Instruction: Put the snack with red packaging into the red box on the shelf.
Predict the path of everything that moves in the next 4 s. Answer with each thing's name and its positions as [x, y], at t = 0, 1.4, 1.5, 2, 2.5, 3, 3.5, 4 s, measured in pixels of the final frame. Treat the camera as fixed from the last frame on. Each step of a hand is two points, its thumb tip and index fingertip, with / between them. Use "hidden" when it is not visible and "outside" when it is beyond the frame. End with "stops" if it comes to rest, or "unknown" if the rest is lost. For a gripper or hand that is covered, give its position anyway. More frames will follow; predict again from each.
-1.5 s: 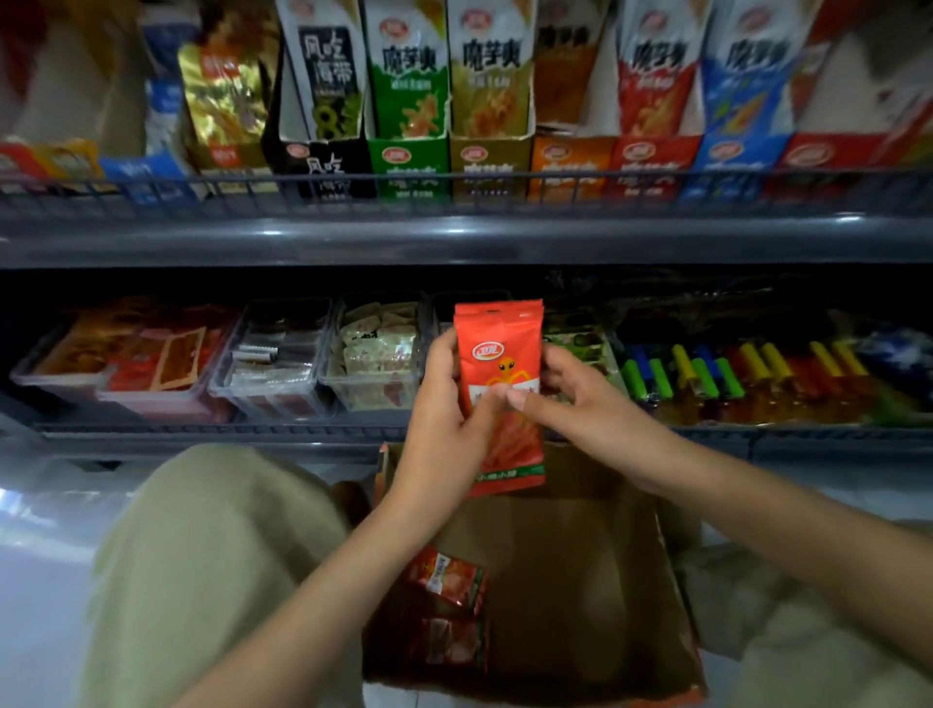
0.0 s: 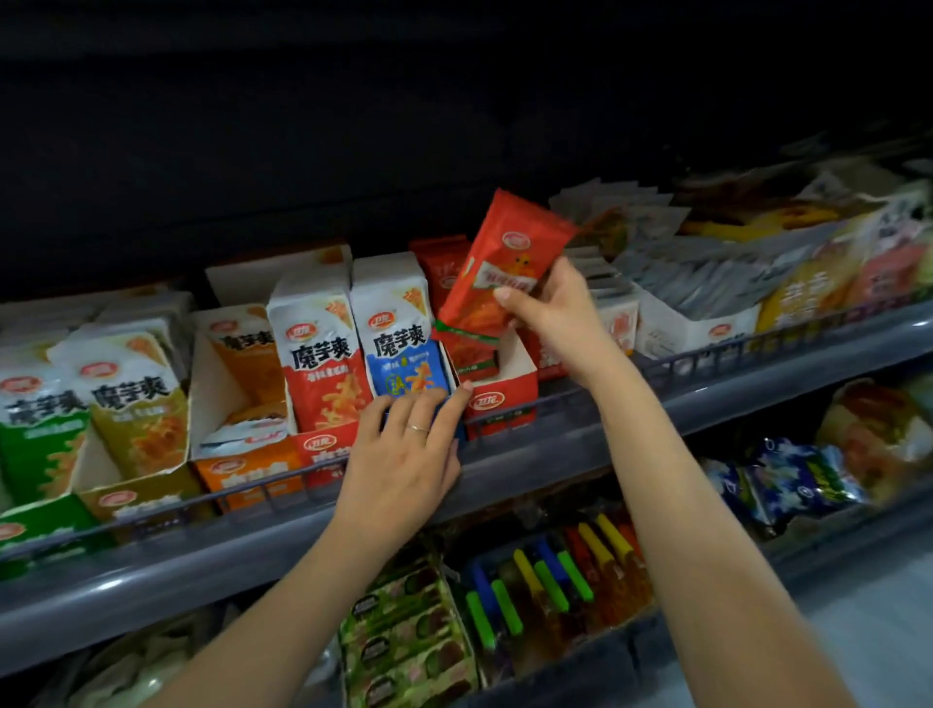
bunch of red snack packets: [503, 272] [467, 312] [467, 313] [471, 309] [467, 307] [472, 315] stops
left hand: [448, 430]/[452, 380] [441, 441]/[470, 387] [443, 443]/[469, 387] [443, 442]/[470, 388] [440, 446]/[466, 392] outside outside outside
right hand: [495, 290]/[510, 258] [486, 331]/[446, 337] [493, 334]/[441, 342] [481, 342]/[452, 346] [494, 314]/[462, 327] outside outside outside

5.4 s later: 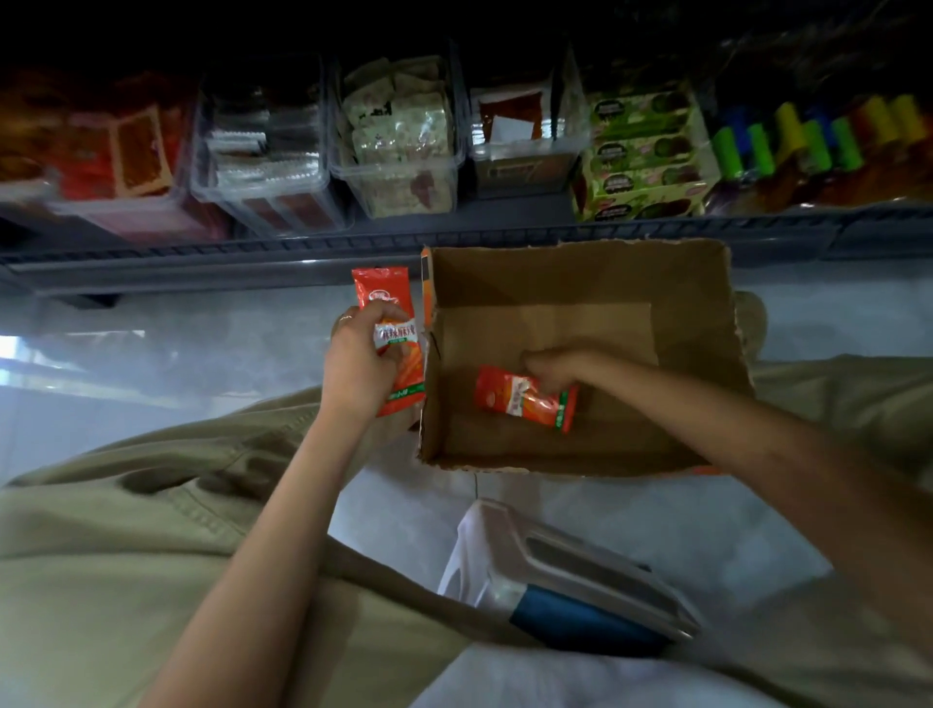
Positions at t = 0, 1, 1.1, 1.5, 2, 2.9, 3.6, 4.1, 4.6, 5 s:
red snack packet: [391, 339] [718, 110] [737, 83] outside hidden hidden hidden hidden hidden hidden
red snack packet: [525, 399] [721, 70] [746, 40] outside hidden outside outside outside outside outside
left hand: [402, 340]/[404, 314] [755, 27]/outside outside unknown
right hand: [538, 392]/[526, 372] [762, 55]/outside [794, 22]/outside outside unknown

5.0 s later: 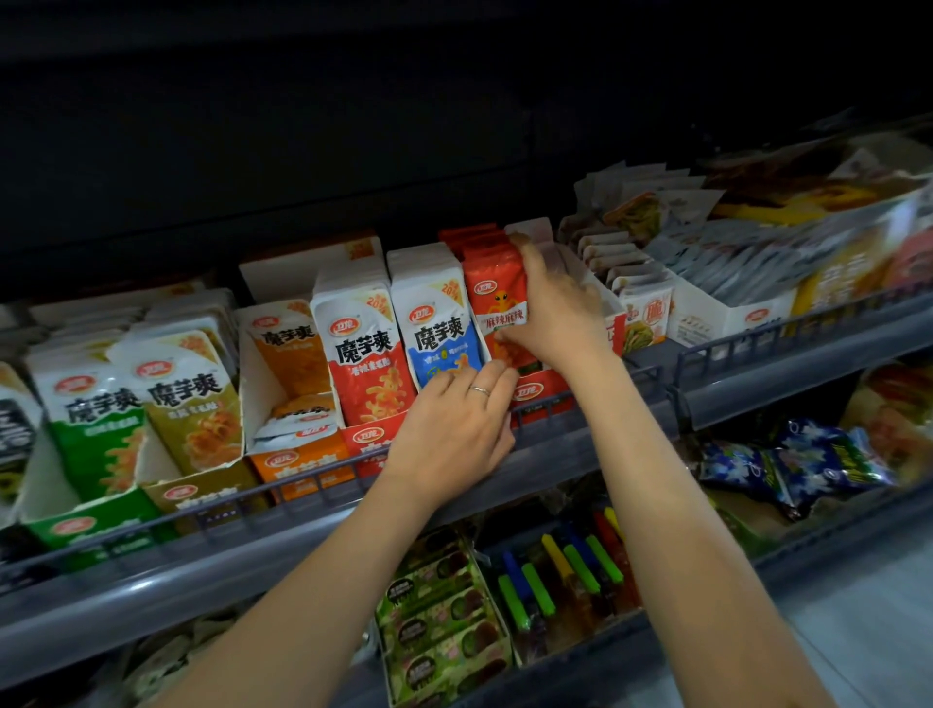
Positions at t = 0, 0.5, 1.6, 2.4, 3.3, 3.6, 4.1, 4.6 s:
red snack packet: [499, 307] [502, 312] [500, 310] [500, 307] [506, 320] [506, 320] [506, 320] [491, 287]
right hand: [497, 330]/[519, 230] [507, 308]/[514, 217] [494, 330]/[489, 245] [490, 315]/[502, 224] [567, 299]/[518, 284] [551, 393]/[527, 382] [526, 374]/[516, 370] [520, 313]/[483, 262]

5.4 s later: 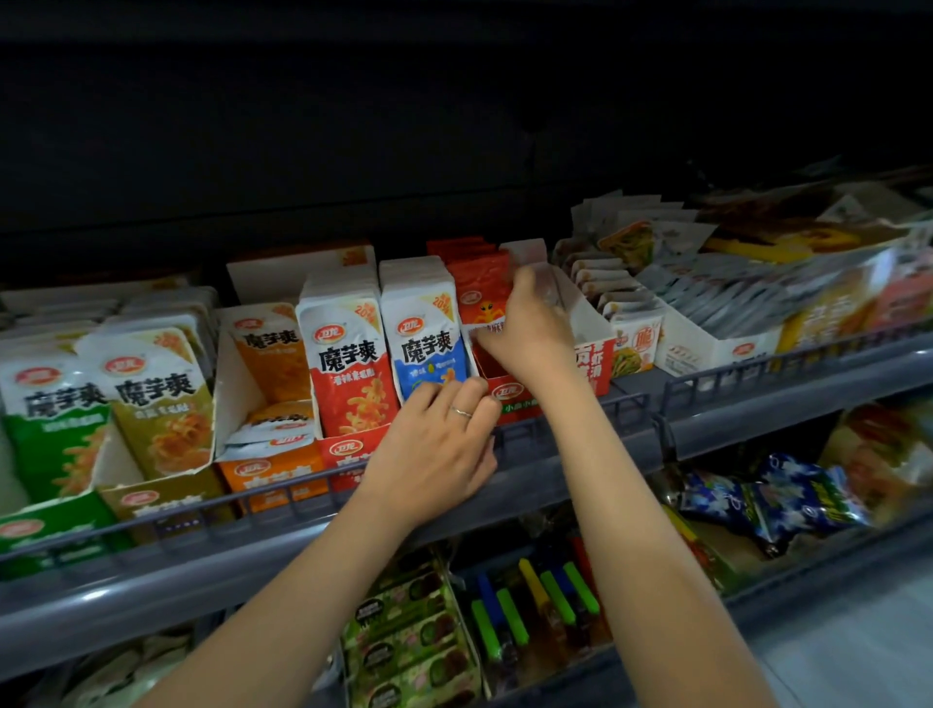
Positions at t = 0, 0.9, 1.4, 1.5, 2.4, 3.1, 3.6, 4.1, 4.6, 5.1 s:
left hand: [489, 430]/[480, 406] [488, 431]/[479, 408] [489, 431]/[480, 412] [488, 432]/[479, 412] [486, 436]/[477, 415] [396, 497]/[398, 419] [369, 511]/[401, 420] [362, 518]/[364, 433] [338, 505]/[357, 423] [353, 490]/[348, 419]
right hand: [476, 324]/[509, 280] [502, 328]/[507, 319] [481, 335]/[498, 262] [489, 330]/[512, 263] [503, 301]/[522, 261] [440, 411]/[389, 356] [444, 443]/[400, 352] [478, 403]/[465, 383] [475, 382]/[468, 372] [474, 386]/[466, 379]

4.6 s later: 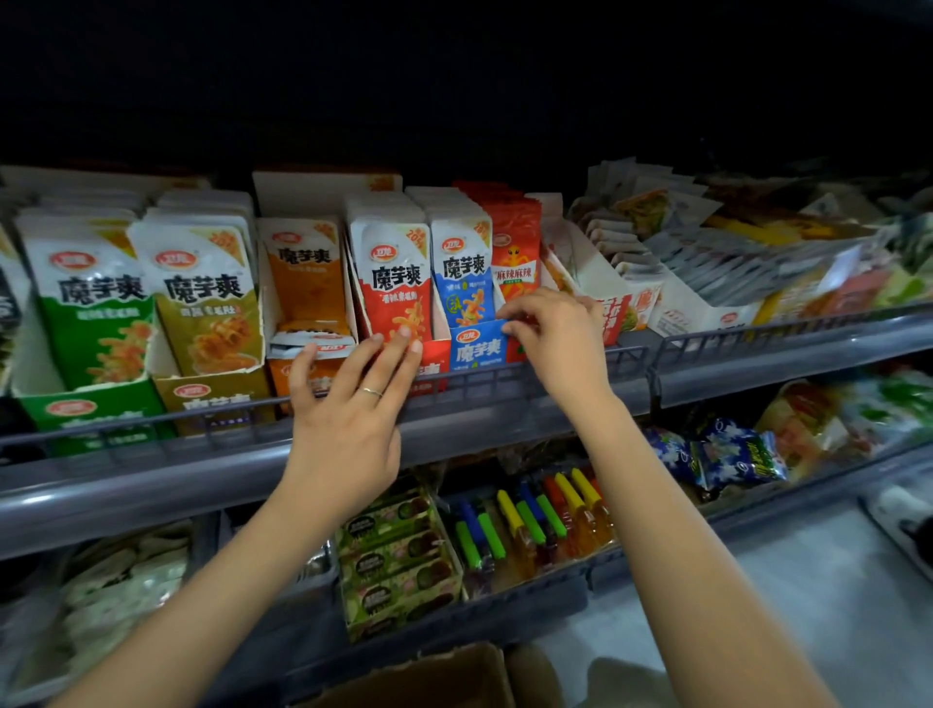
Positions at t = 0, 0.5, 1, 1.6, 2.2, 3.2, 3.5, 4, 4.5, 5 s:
bunch of orange and white snack packets: [309, 343] [309, 343] [309, 343] [309, 343] [309, 343] [309, 343] [300, 326] [300, 315] [296, 319] [306, 267]
left hand: [376, 416]/[395, 344] [392, 403]/[383, 341] [369, 385]/[355, 332] [367, 385]/[354, 335] [367, 386]/[352, 338] [276, 397]/[270, 350] [284, 397]/[271, 345] [298, 391]/[267, 330] [299, 388]/[275, 354] [295, 389]/[273, 368]
right hand: [503, 319]/[497, 310] [500, 324]/[494, 316] [405, 328]/[363, 318] [422, 304]/[383, 298] [467, 322]/[450, 313] [330, 361]/[313, 345] [327, 363]/[309, 340] [323, 361]/[315, 329] [308, 360]/[312, 349] [329, 291]/[309, 244]

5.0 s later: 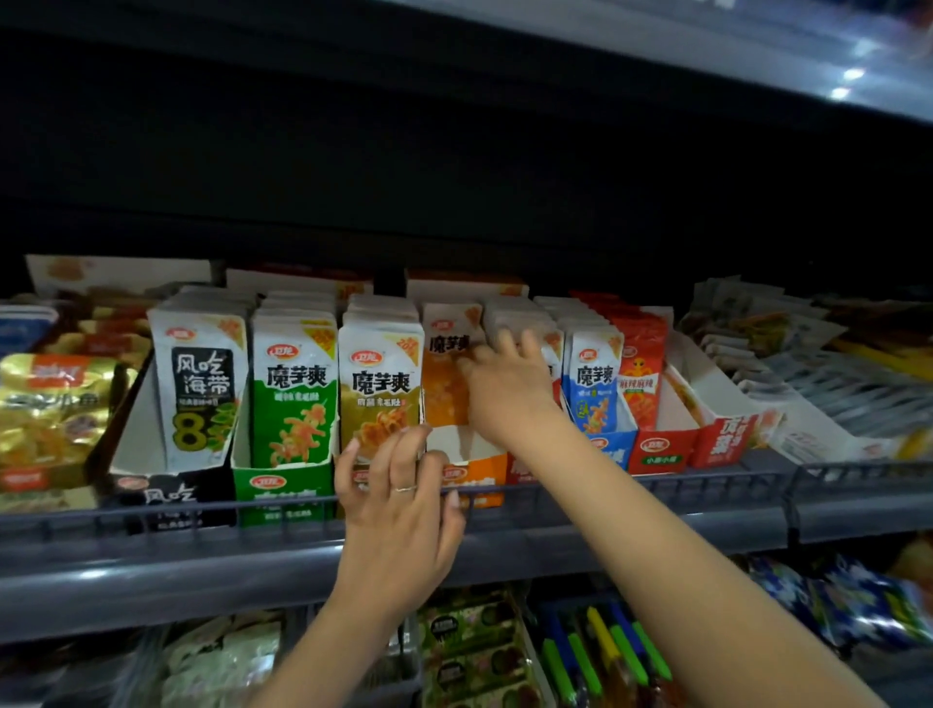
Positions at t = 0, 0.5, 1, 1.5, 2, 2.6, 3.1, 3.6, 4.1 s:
left hand: [449, 486]/[432, 463] [446, 485]/[427, 467] [446, 489]/[430, 466] [447, 487]/[428, 465] [449, 487]/[426, 466] [447, 452]/[446, 443] [445, 443]/[441, 433] [342, 437]/[337, 442] [332, 467]/[335, 463]
right hand: [472, 390]/[455, 345] [456, 381]/[439, 334] [529, 429]/[557, 427] [520, 421]/[530, 417] [526, 426]/[528, 402] [498, 450]/[493, 430] [501, 441]/[493, 434] [457, 456]/[432, 437] [354, 456]/[369, 453]

